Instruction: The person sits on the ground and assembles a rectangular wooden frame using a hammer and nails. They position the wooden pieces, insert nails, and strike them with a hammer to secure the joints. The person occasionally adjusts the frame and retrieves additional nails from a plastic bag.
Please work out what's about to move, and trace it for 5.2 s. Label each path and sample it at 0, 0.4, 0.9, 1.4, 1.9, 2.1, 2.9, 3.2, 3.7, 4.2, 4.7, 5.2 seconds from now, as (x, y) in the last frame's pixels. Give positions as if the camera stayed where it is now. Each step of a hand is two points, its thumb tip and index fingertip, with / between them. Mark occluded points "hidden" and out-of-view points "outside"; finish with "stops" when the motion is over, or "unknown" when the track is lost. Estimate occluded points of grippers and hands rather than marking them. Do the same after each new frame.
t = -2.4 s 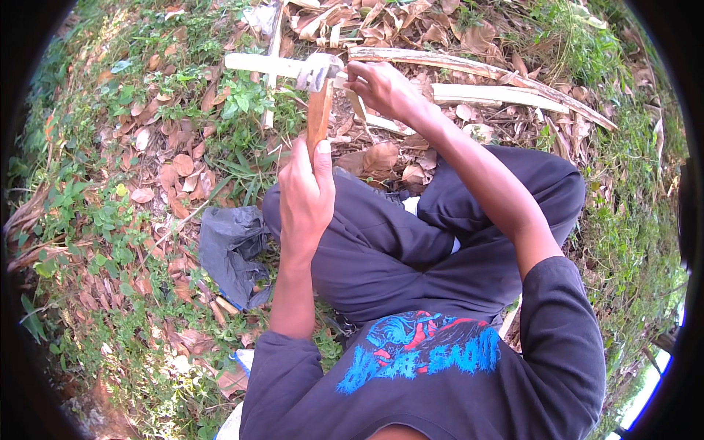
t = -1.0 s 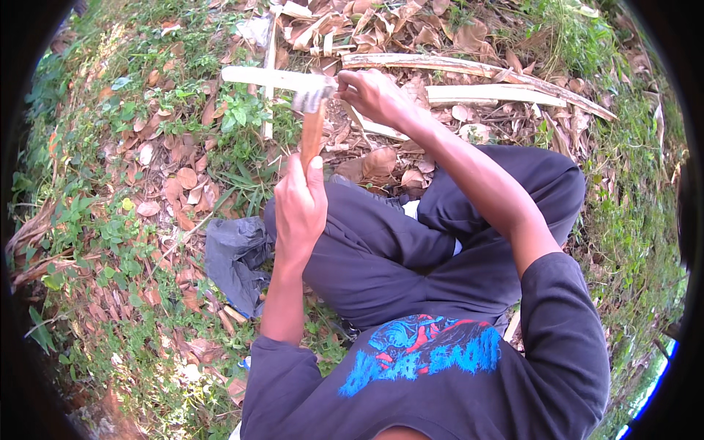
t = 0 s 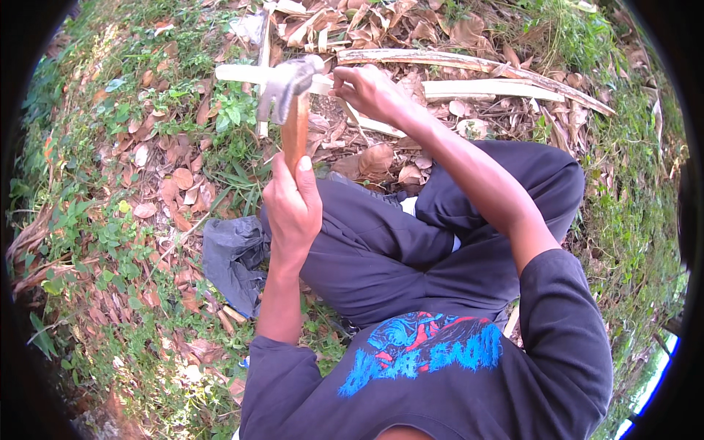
claw hammer with wooden handle: (294, 130) (276, 131) (293, 143) (291, 130) (317, 100) (326, 94) (326, 98) (319, 103) (303, 136) (295, 120) (290, 116) (296, 126)
wooden frame with long pale slat: (332, 88) (328, 93) (345, 89) (348, 86) (352, 72) (353, 71) (356, 72) (350, 77) (343, 83) (341, 87) stops
left hand: (310, 156)/(303, 162) (287, 164)/(286, 169) (302, 171)/(300, 179) (325, 133)/(315, 139) (354, 91)/(318, 86) (365, 88)/(331, 85) (365, 89)/(336, 86) (355, 92)/(331, 91) (305, 154)/(303, 159) (307, 147)/(300, 153) (293, 145)/(289, 156) (299, 149)/(294, 166)
right hand: (336, 89)/(339, 85) (331, 100)/(335, 89) (351, 103)/(344, 74) (353, 94)/(358, 80) (354, 75)/(368, 73) (358, 73)/(374, 76) (361, 81)/(371, 75) (354, 81)/(359, 81) (346, 89)/(355, 90) (340, 93)/(346, 93) (337, 99)/(341, 89) (340, 101)/(352, 87)

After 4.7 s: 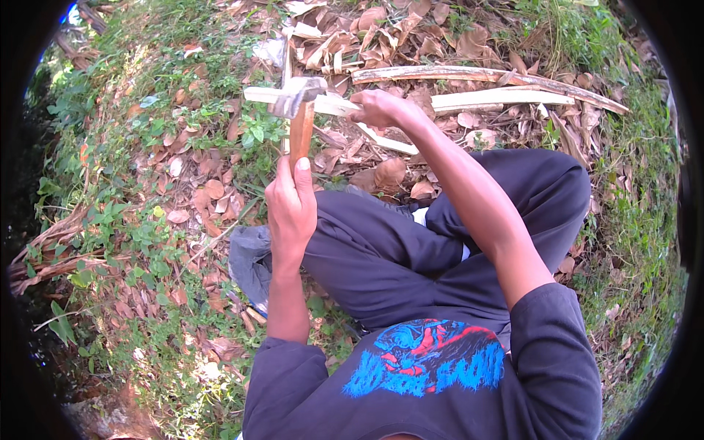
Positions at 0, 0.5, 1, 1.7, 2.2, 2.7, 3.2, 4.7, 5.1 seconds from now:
claw hammer with wooden handle: (300, 134) (309, 143) (318, 143) (310, 147) (318, 146) (304, 144) (305, 146) (308, 141) (316, 146)
left hand: (302, 159)/(301, 169) (309, 163)/(308, 177) (318, 162)/(315, 175) (313, 168)/(311, 181) (314, 166)/(312, 180) (306, 168)/(308, 177) (307, 168)/(309, 181) (309, 160)/(310, 177) (314, 164)/(312, 177)
right hand: (349, 117)/(353, 107) (351, 118)/(363, 106) (352, 121)/(363, 112) (351, 118)/(357, 112) (348, 121)/(358, 111) (354, 122)/(360, 113) (357, 124)/(359, 122) stops

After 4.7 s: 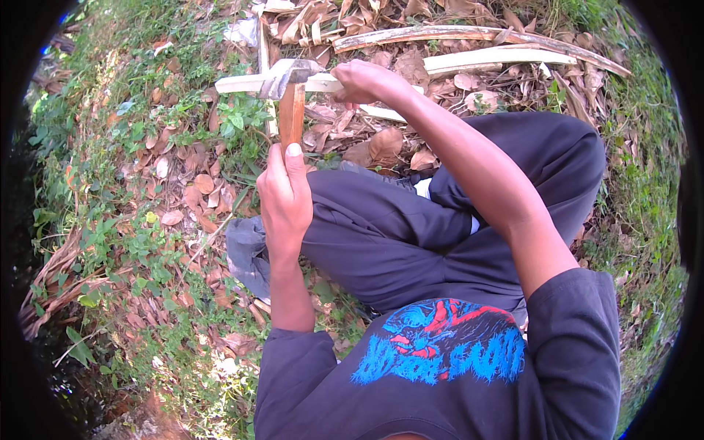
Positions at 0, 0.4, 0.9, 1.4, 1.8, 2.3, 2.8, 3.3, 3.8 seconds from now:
claw hammer with wooden handle: (290, 121) (300, 126) (276, 128) (299, 144) (274, 130) (270, 180) (285, 209) stops
wooden frame with long pale slat: (333, 85) (334, 85) (335, 83) (336, 86) (336, 87) (337, 78) (344, 72) (349, 68) (343, 70)
left hand: (292, 144)/(297, 162) (299, 147)/(300, 162) (292, 152)/(293, 162) (297, 164)/(291, 163) (276, 152)/(279, 163) (264, 177)/(257, 185) (291, 56)/(289, 63) (295, 51)/(291, 56) (294, 57)/(286, 63)
right hand: (336, 95)/(348, 97) (341, 95)/(347, 97) (337, 94)/(348, 85) (342, 98)/(348, 88) (339, 98)/(347, 91) (337, 82)/(332, 67) (340, 68)/(340, 65) (332, 62)/(335, 52) (335, 66)/(340, 61)

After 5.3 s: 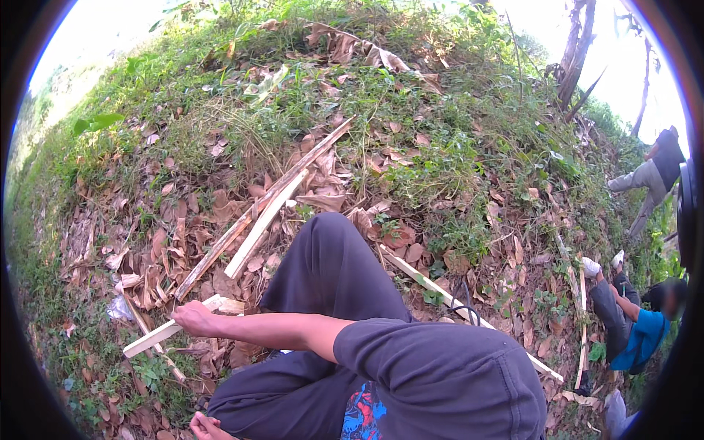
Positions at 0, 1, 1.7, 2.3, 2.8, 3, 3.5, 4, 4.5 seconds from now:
wooden frame with long pale slat: (198, 312) (188, 299) (205, 307) (201, 305) (201, 308) stops
left hand: (198, 414)/(200, 414) (198, 313)/(195, 318) (221, 307)/(212, 310) (221, 306)/(214, 308) (221, 307)/(214, 309) (222, 307)/(215, 312) (221, 308)/(213, 309) (223, 307)/(214, 310) (193, 322)/(181, 311)
right hand: (181, 322)/(181, 320) (188, 318)/(183, 313) (210, 310)/(194, 305) (208, 307)/(193, 298) (203, 311)/(193, 300) stops

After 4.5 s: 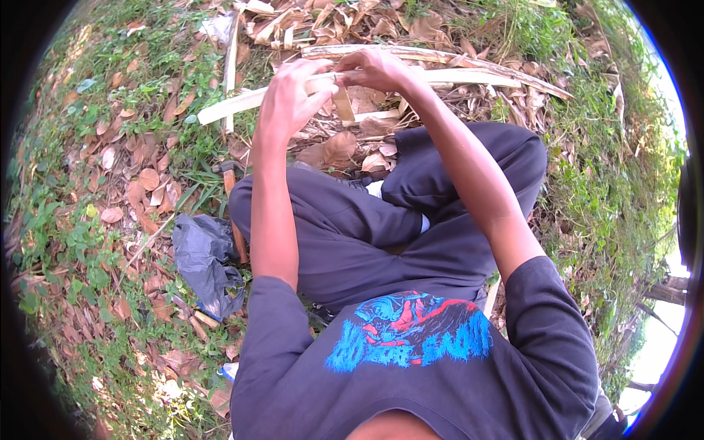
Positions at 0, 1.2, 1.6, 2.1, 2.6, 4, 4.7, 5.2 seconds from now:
small metal nail: (333, 76) (314, 69) (330, 73) (336, 76) (337, 77) (339, 77) hidden hidden
left hand: (334, 86)/(328, 66) (319, 73)/(318, 60) (327, 73)/(331, 65) (332, 76)/(335, 69) stops
right hand: (340, 84)/(340, 71) (350, 89)/(339, 73) (351, 87)/(340, 71) (349, 86)/(341, 70) (345, 87)/(336, 72) (341, 84)/(334, 71) (458, 27)/(446, 4) unknown

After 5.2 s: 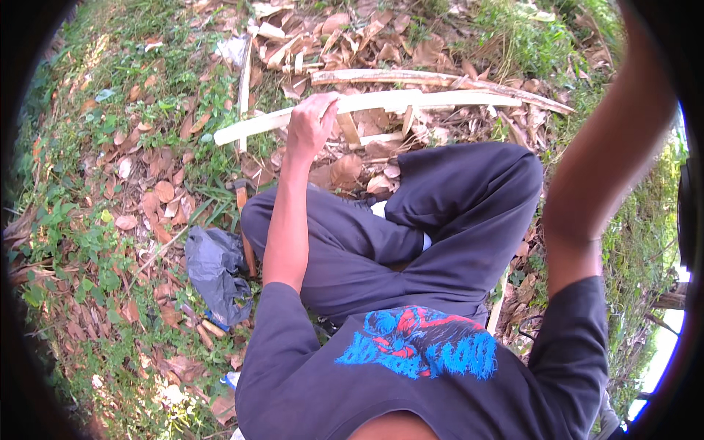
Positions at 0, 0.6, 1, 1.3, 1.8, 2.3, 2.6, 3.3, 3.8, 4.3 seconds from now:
claw hammer with wooden handle: (242, 218) (242, 218) (242, 218) (242, 218) (242, 218) (242, 218) (242, 218) (243, 207) (228, 214) (289, 150)
wooden frame with long pale slat: (348, 107) (342, 113) stops
left hand: (334, 104)/(335, 96) (339, 107)/(335, 100) (333, 112)/(327, 99) (253, 102)/(236, 70) (369, 398)/(514, 376) outside unknown
right hand: outside (339, 108)/(335, 97) (339, 106)/(333, 98) (340, 109)/(335, 101) (341, 105)/(340, 100) (342, 104)/(342, 100) (342, 104)/(342, 100) (343, 105)/(342, 99) (341, 109)/(336, 102) (341, 109)/(337, 102)

